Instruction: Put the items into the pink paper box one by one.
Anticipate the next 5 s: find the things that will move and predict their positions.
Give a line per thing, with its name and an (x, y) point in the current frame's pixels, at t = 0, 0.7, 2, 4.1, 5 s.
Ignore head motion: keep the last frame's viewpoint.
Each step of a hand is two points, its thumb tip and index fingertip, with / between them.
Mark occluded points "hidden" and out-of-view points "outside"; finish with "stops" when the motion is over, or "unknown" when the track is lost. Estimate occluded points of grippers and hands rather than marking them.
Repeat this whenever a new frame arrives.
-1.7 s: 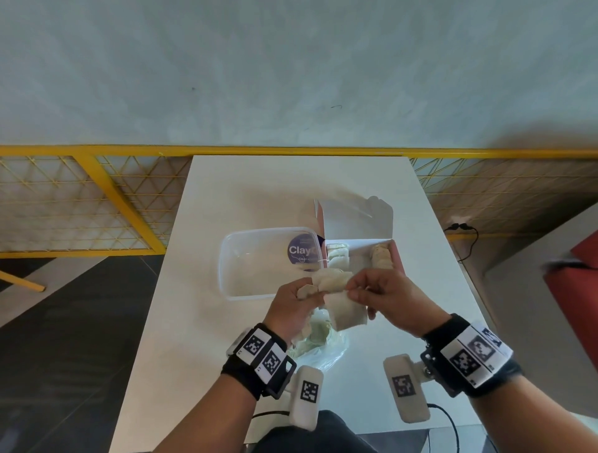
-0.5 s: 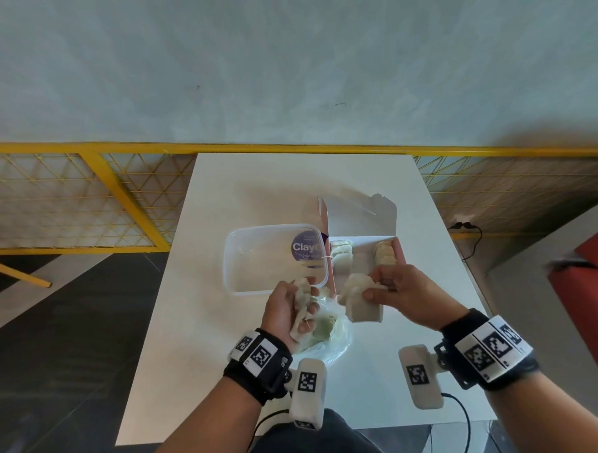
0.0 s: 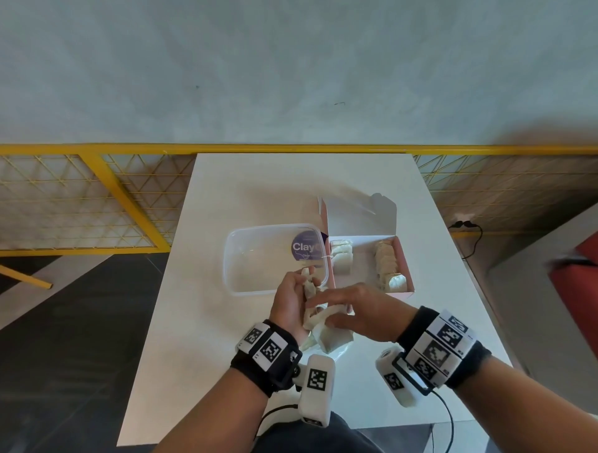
white tea bag: (335, 333) (354, 322) (372, 270) hidden (346, 271)
left hand: (308, 280)/(318, 274) (337, 315)/(348, 298) (295, 311)/(311, 298) (333, 293)/(339, 277) (329, 289)/(324, 267)
right hand: (329, 321)/(303, 308) (348, 312)/(344, 311) (380, 270)/(380, 269) (333, 275)/(347, 273) (362, 256)/(363, 254)

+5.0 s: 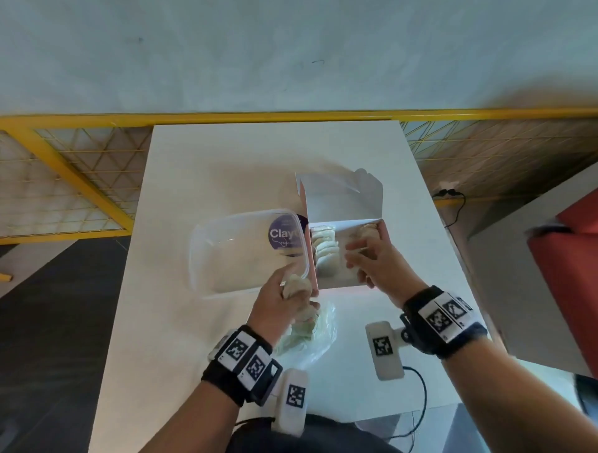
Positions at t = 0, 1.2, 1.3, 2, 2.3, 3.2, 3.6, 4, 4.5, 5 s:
white tea bag: (297, 288) (324, 304) (328, 309) (394, 278) (408, 257) (387, 262) (387, 269) (383, 270) (383, 273) (385, 276)
white tea bag: hidden hidden hidden (313, 300) (299, 298) (313, 285) (311, 289) (307, 291) (307, 291) (328, 279)
left hand: (309, 291)/(303, 265) (325, 313)/(305, 260) (328, 320)/(312, 264) (313, 305)/(303, 275) (301, 304)/(304, 283) (309, 279)/(315, 279) (307, 284)/(313, 284) (303, 288)/(309, 287) (303, 289)/(310, 287) (330, 281)/(328, 266)
right hand: (345, 253)/(346, 249) (344, 330)/(345, 324) (337, 315)/(336, 301) (407, 271)/(406, 271) (415, 251)/(415, 250) (384, 264)/(378, 256) (386, 272)/(383, 266) (385, 270)/(381, 267) (380, 272)/(381, 270) (384, 258)/(379, 239)

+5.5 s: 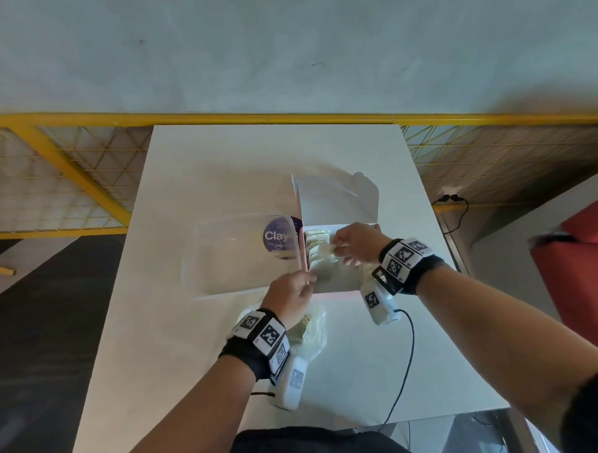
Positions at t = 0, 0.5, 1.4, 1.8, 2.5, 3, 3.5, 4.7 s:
white tea bag: (326, 251) (319, 268) (317, 264) (315, 261) (312, 275) stops
clear plastic bag of tea bags: (304, 333) (304, 333) (304, 333) (304, 333) (271, 338) (271, 344) (270, 344) outside
bunch of white tea bags: hidden hidden hidden hidden (267, 337) (271, 343) (271, 342) (312, 309)
left hand: (309, 283)/(316, 276) (308, 295)/(310, 296) (306, 291)/(311, 282) (306, 292)/(311, 279) (258, 350)/(263, 324) (255, 368)/(257, 311) (261, 370)/(263, 311) (242, 307)/(250, 294)
right hand: (335, 254)/(335, 253) (325, 272)/(325, 269) (328, 278)/(320, 271) (328, 270)/(327, 272) (287, 338)/(286, 331) (296, 337)/(291, 320) (280, 358)/(265, 317) (289, 324)/(291, 305)

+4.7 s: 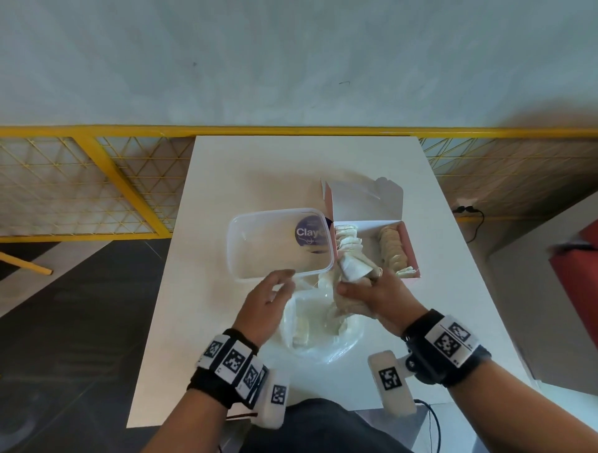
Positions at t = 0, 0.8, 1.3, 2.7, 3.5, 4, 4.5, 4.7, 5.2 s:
bunch of white tea bags: (355, 278) (334, 279) (325, 281) (317, 310) (293, 288) (286, 288) (316, 268) (319, 265) (314, 258)
white tea bag: hidden hidden (323, 295) (308, 324) (292, 295) (285, 294) (320, 281) (327, 282) (323, 286)
left hand: (292, 279)/(297, 269) (335, 265)/(345, 257) (326, 263)/(331, 265) (325, 296)/(330, 300) (291, 265)/(301, 266) (282, 264)/(291, 263) (312, 250)/(321, 255) (319, 251)/(325, 257) (307, 250)/(316, 252)
right hand: (336, 290)/(336, 276) (317, 278)/(319, 262) (336, 263)/(324, 258) (333, 306)/(323, 299) (343, 305)/(334, 300) (328, 310)/(327, 313) (341, 274)/(343, 278) (339, 264)/(330, 276) (338, 282)/(340, 284)

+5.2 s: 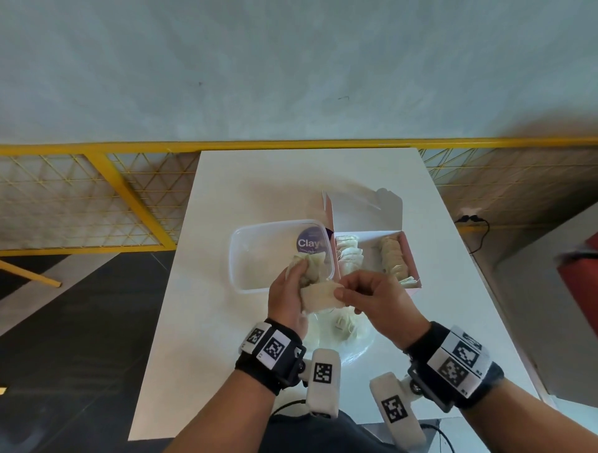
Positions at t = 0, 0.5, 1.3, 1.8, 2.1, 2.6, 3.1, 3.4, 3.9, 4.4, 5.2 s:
bunch of white tea bags: (313, 269) (291, 288) (304, 277) (314, 274) (326, 292) (329, 287) (329, 284) (336, 286) stops
white tea bag: (321, 296) (411, 263) (324, 343) (349, 317) (340, 292) (355, 286) (419, 261) (413, 264) (406, 271) (404, 272) (400, 271)
left hand: (306, 261)/(315, 263) (289, 263)/(297, 265) (303, 258)/(312, 263) (321, 265)/(320, 277) (336, 272)/(347, 280) (342, 272)/(346, 274) (332, 277)/(333, 280) (341, 281)/(339, 284) (345, 280)/(341, 283) (343, 279)/(341, 282) (348, 276)/(343, 281)
right hand: (336, 292)/(338, 294) (423, 263)/(424, 266) (317, 338)/(309, 331) (353, 308)/(349, 304) (347, 287)/(344, 279) (360, 279)/(356, 265) (426, 256)/(424, 257) (419, 252)/(418, 254) (404, 264)/(401, 267) (412, 270)/(399, 267) (403, 273)/(389, 256)

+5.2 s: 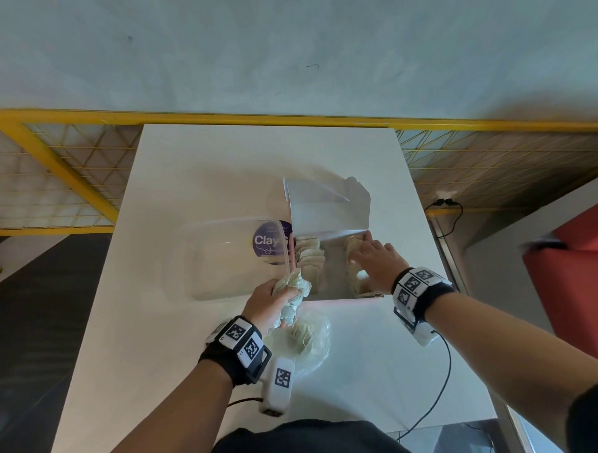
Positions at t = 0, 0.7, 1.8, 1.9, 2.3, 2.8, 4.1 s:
bunch of white tea bags: (292, 296) (290, 296) (281, 304) stops
left hand: (301, 289)/(297, 292) (298, 290)/(295, 292) (290, 297)/(286, 302) stops
right hand: (366, 279)/(352, 259) (365, 278)/(362, 273) (369, 301)/(365, 289) (365, 299)/(364, 290) (367, 289)/(365, 286) (369, 277)/(366, 279) (365, 278)/(358, 261)

